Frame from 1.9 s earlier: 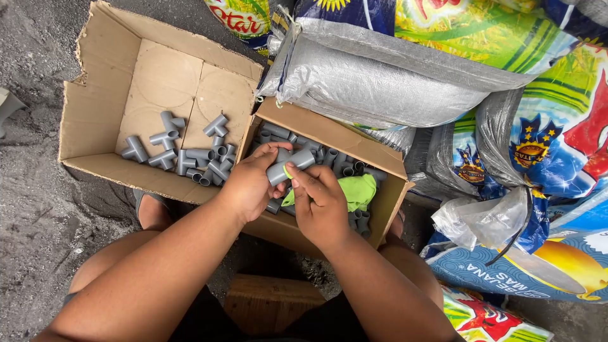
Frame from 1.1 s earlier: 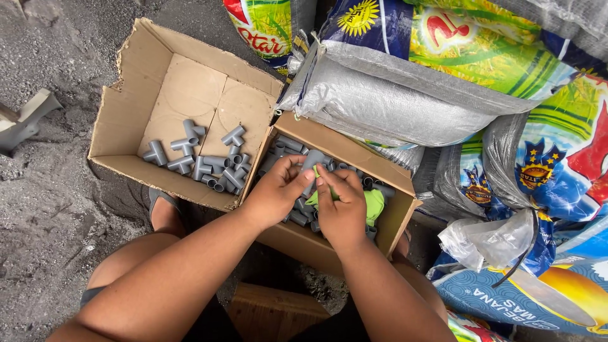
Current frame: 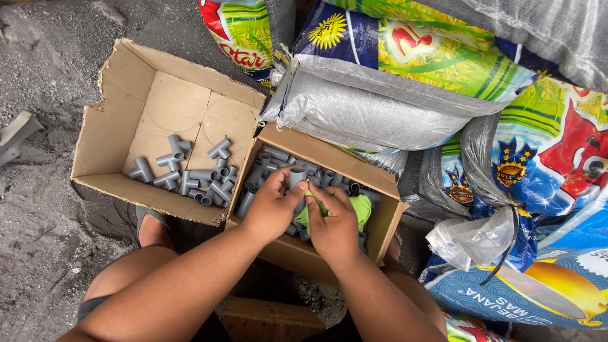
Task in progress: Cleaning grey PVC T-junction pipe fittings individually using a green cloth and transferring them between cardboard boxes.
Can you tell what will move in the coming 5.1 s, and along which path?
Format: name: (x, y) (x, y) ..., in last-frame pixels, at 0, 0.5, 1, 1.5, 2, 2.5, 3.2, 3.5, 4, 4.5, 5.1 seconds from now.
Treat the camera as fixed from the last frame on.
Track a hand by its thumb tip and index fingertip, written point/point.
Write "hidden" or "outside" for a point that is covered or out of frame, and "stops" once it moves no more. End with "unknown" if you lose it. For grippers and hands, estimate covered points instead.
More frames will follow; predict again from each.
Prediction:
green cloth: (353, 209) (315, 213) (346, 210) (345, 209) (347, 206) (352, 207) (355, 205) (354, 207) (346, 209) stops
grey PVC T-fitting: (297, 182) (298, 185) (295, 194) (285, 190) (289, 180) (293, 187) (308, 186) (301, 178) (282, 186) (278, 179) (286, 189)
left hand: (300, 183)/(298, 172) (294, 174)/(289, 159) (289, 170)/(294, 183) (297, 184)/(286, 179) (286, 167)/(292, 191) (293, 175)/(304, 202) (303, 175)/(312, 179) (289, 173)/(299, 180) (284, 176)/(288, 192) (281, 172)/(285, 183) (282, 179)/(295, 168)
right hand: (312, 198)/(311, 183) (318, 190)/(315, 178) (308, 195)/(307, 173) (301, 186)/(297, 174) (305, 185)/(306, 180) (302, 194)/(302, 191) (324, 192)/(321, 187) (308, 198)/(309, 192) (290, 202)/(289, 195) (286, 200)/(283, 198) (295, 190)/(289, 175)

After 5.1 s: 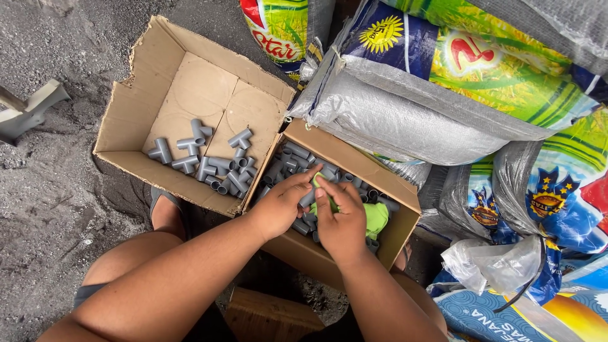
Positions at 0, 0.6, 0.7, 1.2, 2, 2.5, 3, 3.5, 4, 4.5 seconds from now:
green cloth: (371, 216) (328, 214) (329, 213) (371, 216) (370, 219) (369, 218) (371, 217) (373, 217) (324, 207) (326, 208)
grey PVC T-fitting: (310, 191) (313, 187) (314, 187) (310, 188) (323, 188) (317, 189) (311, 183) (314, 185) (310, 175) (315, 175)
left hand: (308, 181)/(321, 170) (315, 197)/(326, 165) (315, 201)/(324, 166) (317, 203)/(324, 167) (325, 209)/(329, 175) (330, 209)/(326, 168) (319, 190)/(308, 162) (321, 197)/(309, 168) (312, 193)/(301, 163) (320, 190)/(308, 163)
right hand: (320, 193)/(316, 178) (331, 190)/(324, 178) (335, 189)/(327, 175) (321, 192)/(324, 172) (325, 194)/(327, 177) (335, 192)/(326, 181) (335, 184)/(333, 180) (332, 187)/(330, 170) (328, 187)/(326, 172) (334, 185)/(331, 176)

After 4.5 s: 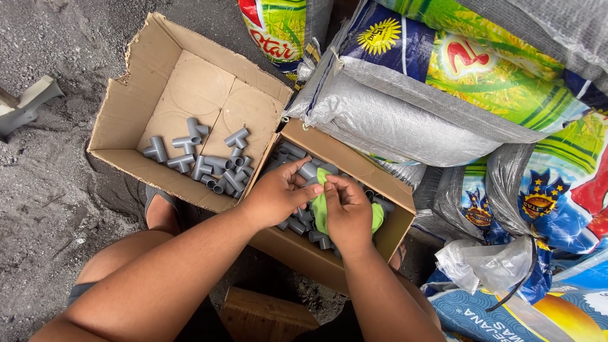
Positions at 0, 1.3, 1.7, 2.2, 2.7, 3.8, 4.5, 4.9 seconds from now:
green cloth: (323, 207) (367, 217) (321, 210) (362, 215) (323, 205) (408, 215) (425, 231) (415, 232)
grey PVC T-fitting: (312, 175) (309, 180) (312, 174) (304, 177) (265, 160) (174, 160) stops
left hand: (317, 189)/(305, 162) (315, 209)/(305, 167) (317, 185)/(306, 167) (305, 173)/(302, 171) (266, 172)/(243, 161) (318, 218)/(317, 197) (332, 219)/(334, 205) (335, 212)/(328, 206)
right hand: (331, 184)/(328, 176) (328, 191)/(324, 181) (322, 191)/(321, 180) (311, 193)/(319, 180) (337, 171)/(339, 163) (458, 187)/(464, 182) (481, 215)/(485, 211) (466, 214)/(469, 208)

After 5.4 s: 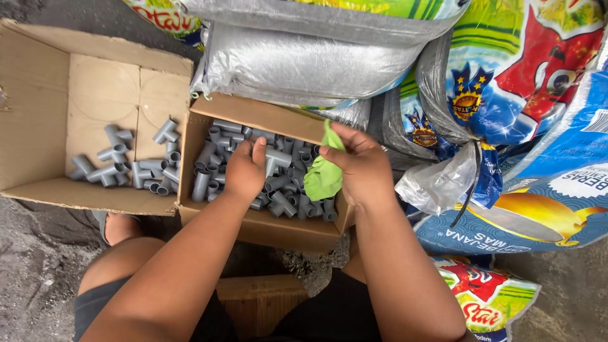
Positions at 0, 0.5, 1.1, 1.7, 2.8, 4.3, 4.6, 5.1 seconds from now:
green cloth: (324, 171) (315, 181) (303, 175) (252, 171) (292, 165) (271, 170) stops
grey PVC T-fitting: (275, 160) (213, 157) (229, 150) (238, 140) (240, 139) (241, 150) stops
left hand: (259, 140)/(260, 159) (212, 157)/(208, 150) (233, 161)/(218, 145) (241, 151)/(231, 135) (233, 150)/(232, 127) (235, 156)/(243, 147) stops
right hand: (318, 149)/(334, 125) (238, 169)/(241, 156) (242, 152)/(241, 140) (245, 145)/(239, 132) (237, 148)/(227, 133) (266, 130)/(261, 136) (264, 132)/(259, 135) (261, 136)/(257, 136)

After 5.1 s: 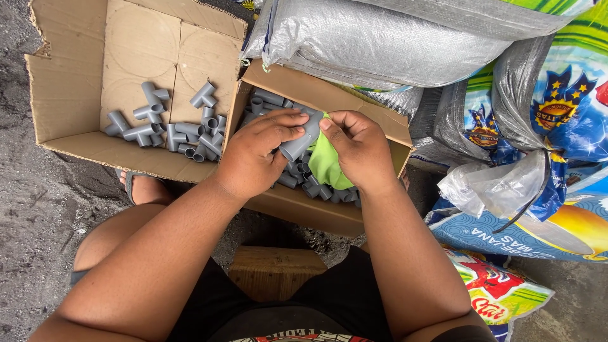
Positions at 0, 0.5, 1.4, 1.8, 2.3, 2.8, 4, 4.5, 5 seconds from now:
green cloth: (328, 161) (328, 162) (319, 150) (320, 151) (360, 161) (359, 163) (357, 168) (357, 166) (360, 161)
grey PVC T-fitting: (302, 136) (305, 138) (302, 134) (295, 121) (296, 130) (293, 131) (281, 139) (298, 128) (301, 123)
left hand: (293, 141)/(307, 132) (296, 141)/(308, 137) (294, 138)/(305, 126) (295, 131)/(295, 113) (286, 119)/(297, 131) (305, 145)/(294, 116) (269, 120)/(290, 151) (286, 117)/(295, 122) (287, 110)/(304, 118)
right hand: (325, 121)/(320, 121) (335, 128)/(327, 125) (330, 129)/(326, 107) (320, 132)/(317, 106) (316, 135)/(317, 108) (310, 128)/(306, 112) (290, 158)/(292, 135) (289, 160)/(284, 142) (296, 148)/(292, 132)

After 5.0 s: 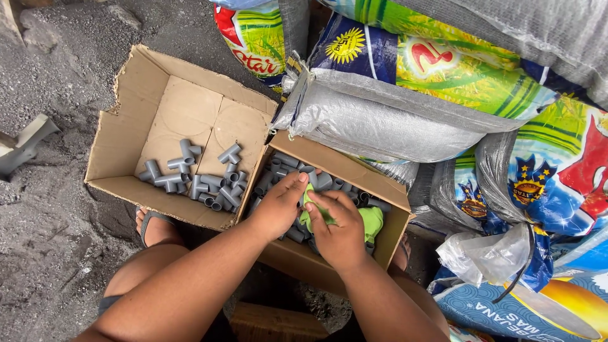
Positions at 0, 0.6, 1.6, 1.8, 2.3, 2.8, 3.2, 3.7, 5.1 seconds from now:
green cloth: (365, 219) (326, 212) (367, 219) (367, 218) (364, 219) (319, 208) (319, 206) (323, 208) (321, 212)
grey PVC T-fitting: (315, 183) (310, 187) (313, 177) (312, 176) (305, 177) (300, 176) (302, 175) (309, 176) (306, 179)
left hand: (305, 172)/(318, 180) (303, 176)/(315, 187) (304, 178)/(312, 175) (299, 177)/(309, 173) (292, 173)/(306, 174) (285, 172)/(301, 179) (288, 172)/(303, 178) (303, 176)/(310, 170) (298, 174)/(307, 193)
right hand: (310, 204)/(308, 190) (329, 190)/(330, 179) (316, 197)/(315, 193) (313, 195)/(315, 190) (315, 192)/(320, 177) (315, 184)/(319, 175) (314, 188)/(318, 179) (325, 185)/(329, 174) (322, 187)/(326, 178)

